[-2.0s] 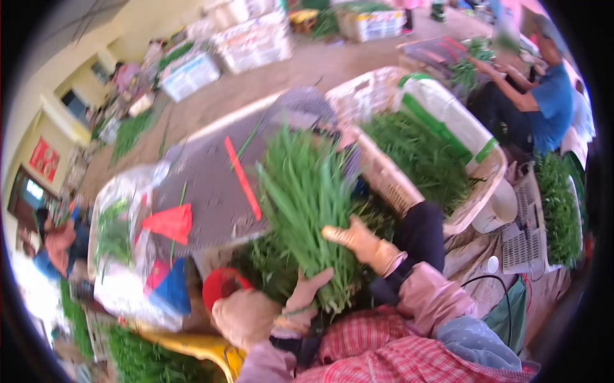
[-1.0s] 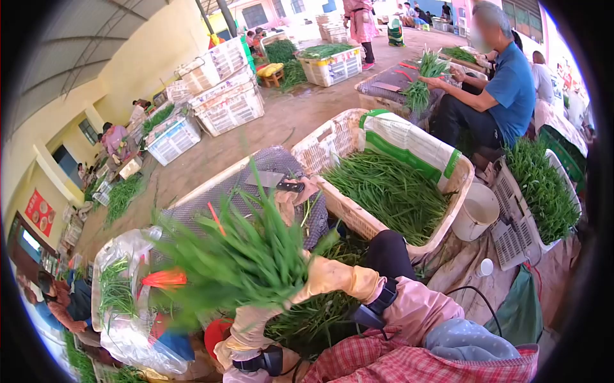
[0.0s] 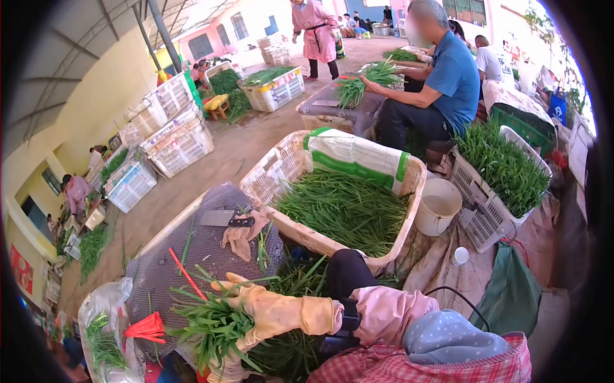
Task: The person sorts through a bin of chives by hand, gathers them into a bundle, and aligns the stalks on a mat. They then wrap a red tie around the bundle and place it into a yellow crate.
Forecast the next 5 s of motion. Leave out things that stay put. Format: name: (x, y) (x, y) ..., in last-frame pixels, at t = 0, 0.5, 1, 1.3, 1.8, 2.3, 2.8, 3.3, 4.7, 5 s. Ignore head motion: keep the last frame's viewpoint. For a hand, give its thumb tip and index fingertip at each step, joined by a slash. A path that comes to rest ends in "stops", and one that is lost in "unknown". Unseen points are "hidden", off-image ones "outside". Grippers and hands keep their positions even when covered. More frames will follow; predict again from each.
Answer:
bundle of green chives: (217, 326) (216, 322) (207, 308) (211, 325) (223, 340) (233, 361) (191, 360) (208, 339) (150, 316) (150, 300)
left hand: (253, 318)/(245, 304) (249, 321)/(244, 311) (187, 290)/(194, 287) (208, 320)/(202, 310) (197, 329)/(203, 323) (244, 376)/(247, 369) (115, 359)/(139, 370) (121, 310)/(133, 315) (66, 269)/(80, 273) (61, 275)/(76, 275)
right hand: (241, 344)/(215, 302) (243, 346)/(195, 291) (254, 292)/(240, 257) (299, 309)/(294, 292) (274, 308)/(283, 277) (254, 345)/(252, 324) (283, 308)/(272, 298) (291, 318)/(276, 325) (290, 323)/(294, 316) (220, 338)/(207, 326)

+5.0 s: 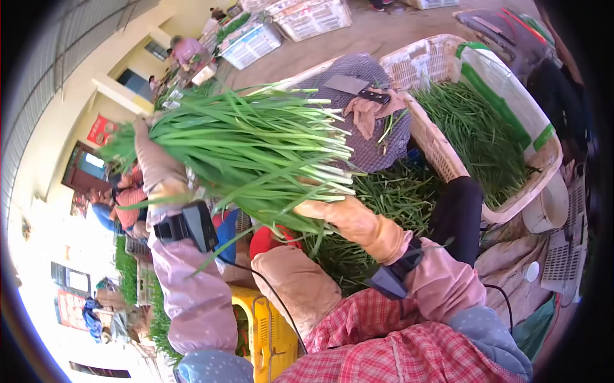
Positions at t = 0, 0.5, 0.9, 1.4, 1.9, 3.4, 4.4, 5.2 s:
bundle of green chives: (240, 148) (246, 169) (250, 166) (252, 183) (228, 167) (230, 201) (245, 227) (257, 189)
left hand: (135, 119)/(155, 116) (142, 133)/(159, 138) (133, 127)/(145, 136) (146, 124)/(162, 127) (136, 134)/(153, 128) (117, 187)/(126, 179) (111, 185)/(129, 191) (134, 122)/(140, 136)
right hand: (306, 215)/(296, 195) (337, 237)/(333, 248) (357, 195)/(334, 169) (343, 221)/(319, 202) (359, 229)/(356, 203) (369, 237)/(370, 226) (330, 180)/(306, 196) (352, 206)/(317, 189)

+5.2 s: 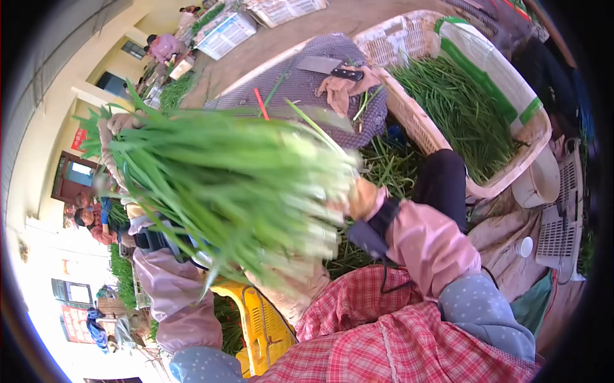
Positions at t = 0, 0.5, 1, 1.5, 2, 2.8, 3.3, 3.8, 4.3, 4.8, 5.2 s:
bundle of green chives: (225, 177) (209, 162) (201, 136) (211, 141) (197, 161) (215, 157) (197, 159) (194, 146) (203, 147) (209, 152) (205, 154)
left hand: (102, 126)/(108, 139) (118, 119)/(131, 125) (107, 98)/(120, 97) (118, 101)/(134, 100) (112, 126)/(129, 119) (115, 111)/(131, 113) (112, 143)/(133, 128) (110, 145)/(129, 129) (117, 144)/(137, 129) (121, 142)/(142, 124) (116, 142)/(137, 125)
right hand: (322, 187)/(285, 173) (357, 205)/(358, 222) (278, 155)/(259, 153) (283, 147)/(272, 159) (344, 233)/(356, 233) (305, 176)/(281, 165) (343, 210)/(352, 179) (324, 193)/(327, 184) (273, 164)/(262, 161) (300, 177)/(312, 169) (311, 186)/(300, 170)

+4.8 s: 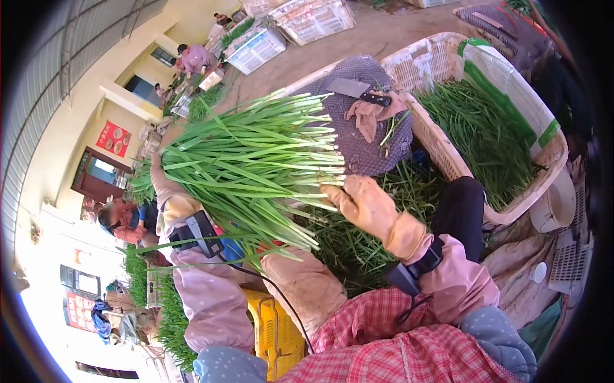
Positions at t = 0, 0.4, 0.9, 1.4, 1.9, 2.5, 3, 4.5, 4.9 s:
bundle of green chives: (242, 168) (238, 169) (243, 185) (247, 183) (247, 184) (248, 148) (246, 144) (234, 135) (233, 155)
left hand: (156, 149)/(178, 135) (151, 149)/(173, 135) (151, 155)/(162, 157) (152, 150)/(166, 159) (164, 143)/(178, 151) (187, 96)/(185, 103) (178, 73)/(175, 82) (133, 108)/(157, 100) (130, 126)/(147, 122)
right hand: (330, 199)/(341, 192) (340, 208)/(330, 192) (324, 247)/(308, 238) (342, 181)/(333, 190) (322, 216)/(320, 186) (305, 213)/(316, 191) (381, 222)/(389, 209) (353, 221)/(356, 219) (338, 197)/(327, 190)

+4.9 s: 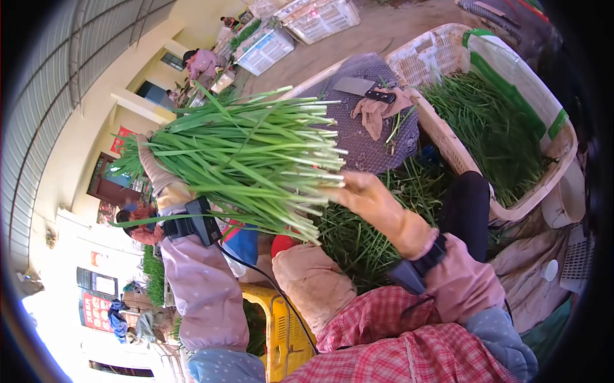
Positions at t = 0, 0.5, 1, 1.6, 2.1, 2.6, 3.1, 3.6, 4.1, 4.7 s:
bundle of green chives: (240, 158) (239, 177) (237, 203) (237, 214) (239, 226) (237, 239) (244, 241) (237, 234) (254, 206) (250, 218)
left hand: (141, 136)/(156, 131) (144, 148)/(162, 136) (137, 168)/(148, 169) (142, 190)/(154, 191) (143, 236)/(144, 221) (132, 234)/(140, 234) (133, 223)/(144, 235) (129, 217)/(141, 219) (147, 215)/(173, 210) (162, 192)/(180, 199)
right hand: (337, 196)/(328, 190) (333, 213)/(329, 206) (361, 208)/(360, 207) (389, 235)/(378, 223) (393, 221)/(388, 209) (383, 222)/(386, 215) (324, 212)/(305, 196) (366, 195)/(360, 192) (344, 182)/(321, 180) (389, 194)/(387, 186)

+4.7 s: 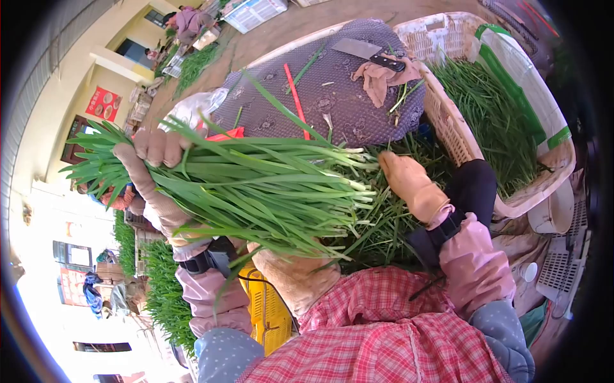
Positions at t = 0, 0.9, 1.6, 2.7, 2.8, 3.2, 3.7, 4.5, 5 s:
bundle of green chives: (235, 187) (235, 128) (219, 171) (185, 167) (182, 168) (166, 168) (216, 97) (289, 189) (318, 207)
red tie strip: (297, 101) (297, 101) (297, 101) (297, 101) (297, 101) (297, 101) (297, 101) (297, 101) (280, 102)
left hand: (119, 152)/(143, 161) (143, 68)/(160, 75) (134, 127)/(147, 135) (125, 146)/(139, 152) (123, 147)/(138, 153) (110, 125)/(131, 133) (143, 51)/(151, 59) (248, 244)/(246, 223) (249, 186)/(260, 172)
right hand: (389, 168)/(387, 159) (366, 172)/(371, 132) (346, 107)/(345, 104) (288, 150)/(286, 140) (291, 146)/(281, 129) (310, 172)/(294, 171) (309, 248)/(295, 230) (387, 144)/(348, 140) (374, 153)/(344, 154)

